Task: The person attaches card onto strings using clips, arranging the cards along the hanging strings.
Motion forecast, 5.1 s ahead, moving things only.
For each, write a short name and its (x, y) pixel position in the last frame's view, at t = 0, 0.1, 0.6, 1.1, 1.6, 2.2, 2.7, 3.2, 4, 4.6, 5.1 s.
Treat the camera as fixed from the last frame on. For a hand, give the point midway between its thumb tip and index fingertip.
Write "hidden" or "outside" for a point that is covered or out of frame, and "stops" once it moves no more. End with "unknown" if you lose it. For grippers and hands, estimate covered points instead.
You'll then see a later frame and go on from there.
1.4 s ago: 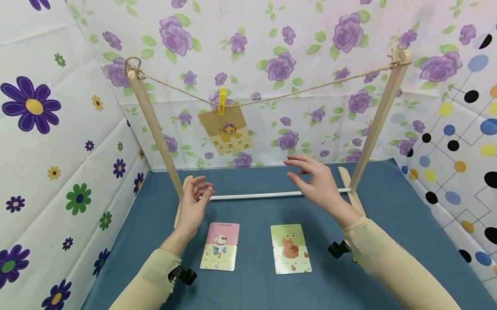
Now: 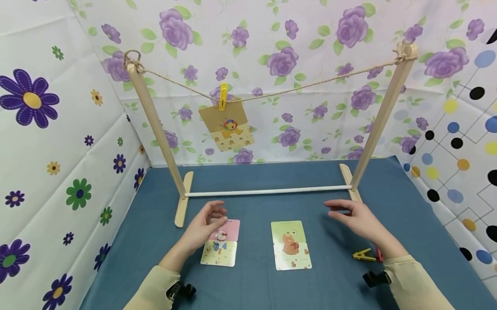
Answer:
left hand: (223, 209) (224, 212) (227, 221) (226, 230) (226, 235) (225, 235) (225, 235) (225, 234) (226, 231) (228, 229) (225, 223)
right hand: (321, 206) (324, 209) (338, 221) (346, 240) (347, 251) (353, 255) (352, 254) (352, 253) (350, 255) (353, 252) (353, 252)

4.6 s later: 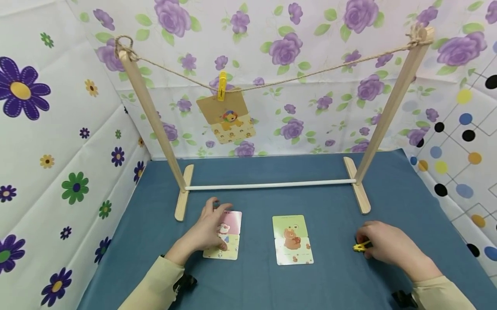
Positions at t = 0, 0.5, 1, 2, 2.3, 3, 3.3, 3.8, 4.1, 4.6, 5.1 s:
pink cartoon card: (224, 235) (227, 231) (231, 225) (228, 224) (228, 224) (230, 224) (230, 223) (230, 220) (231, 218) (232, 215) (233, 212)
yellow clothespin: (362, 246) (362, 246) (362, 246) (361, 246) (361, 246) (358, 242) (357, 239) (355, 235) (355, 234) stops
left hand: (228, 224) (225, 218) (221, 212) (216, 216) (216, 218) (218, 219) (218, 219) (218, 218) (218, 219) (219, 217) (221, 215)
right hand: (356, 248) (356, 248) (356, 248) (354, 247) (354, 247) (351, 244) (350, 240) (347, 235) (348, 234) (348, 233) (346, 229)

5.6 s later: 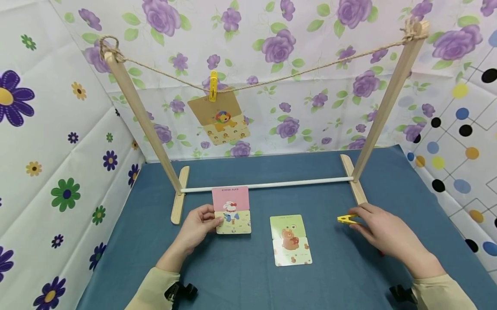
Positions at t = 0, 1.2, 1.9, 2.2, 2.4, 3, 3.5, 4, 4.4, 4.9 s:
pink cartoon card: (231, 210) (243, 202) (249, 198) (252, 194) (256, 194) (265, 190) (266, 177) (271, 157) (273, 146) (277, 134)
yellow clothespin: (346, 220) (344, 208) (340, 196) (340, 193) (339, 190) (340, 177) (343, 158) (337, 118) (330, 105) (314, 78)
left hand: (220, 215) (231, 207) (238, 202) (241, 200) (245, 200) (252, 195) (253, 183) (257, 165) (258, 155) (262, 144)
right hand: (343, 220) (340, 208) (340, 198) (337, 194) (339, 191) (342, 180) (345, 160) (341, 121) (336, 108) (320, 81)

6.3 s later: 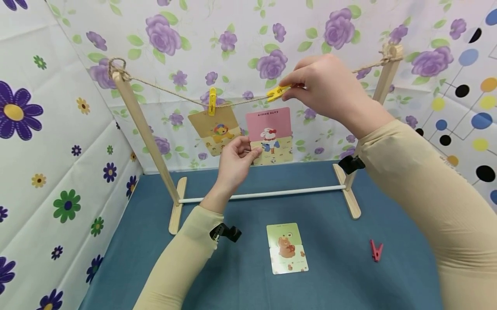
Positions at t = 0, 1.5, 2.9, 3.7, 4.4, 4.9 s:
pink cartoon card: (270, 137) (267, 136) (268, 136) (271, 133) (279, 127) (279, 127)
yellow clothespin: (276, 94) (279, 103) (280, 107) (277, 99) stops
left hand: (256, 146) (253, 145) (253, 142) (248, 138) (244, 145) (245, 151)
right hand: (279, 93) (279, 100) (278, 108) (282, 111) (300, 141) (304, 150)

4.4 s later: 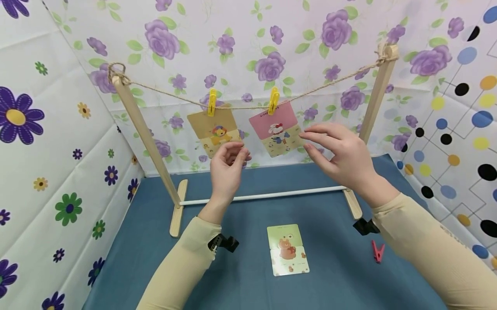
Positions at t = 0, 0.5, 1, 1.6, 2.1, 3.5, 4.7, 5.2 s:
left hand: (243, 147) (244, 153) (255, 168) (256, 175) (259, 185) (276, 216) (281, 231) (279, 234)
right hand: (297, 141) (303, 151) (308, 160) (317, 169) (324, 181) (332, 221) (359, 248) (365, 252)

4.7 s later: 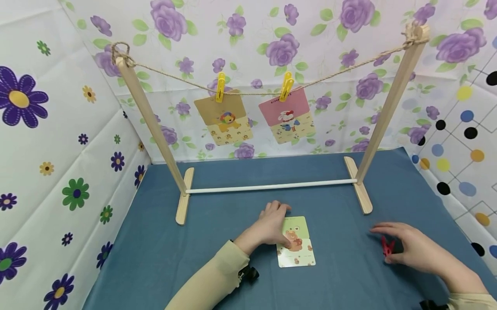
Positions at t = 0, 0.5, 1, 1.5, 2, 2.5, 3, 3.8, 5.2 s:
green bear card: (295, 241) (295, 241) (295, 241) (295, 241) (295, 241) (295, 241) (294, 240) (293, 237) (300, 217)
red clothespin: (388, 248) (388, 248) (387, 249) (387, 249) (386, 247) (382, 244) (375, 239) (375, 240) (373, 236)
left hand: (288, 224) (285, 227) (285, 229) (286, 227) (286, 227) (286, 228) (286, 227) (287, 222) (286, 210)

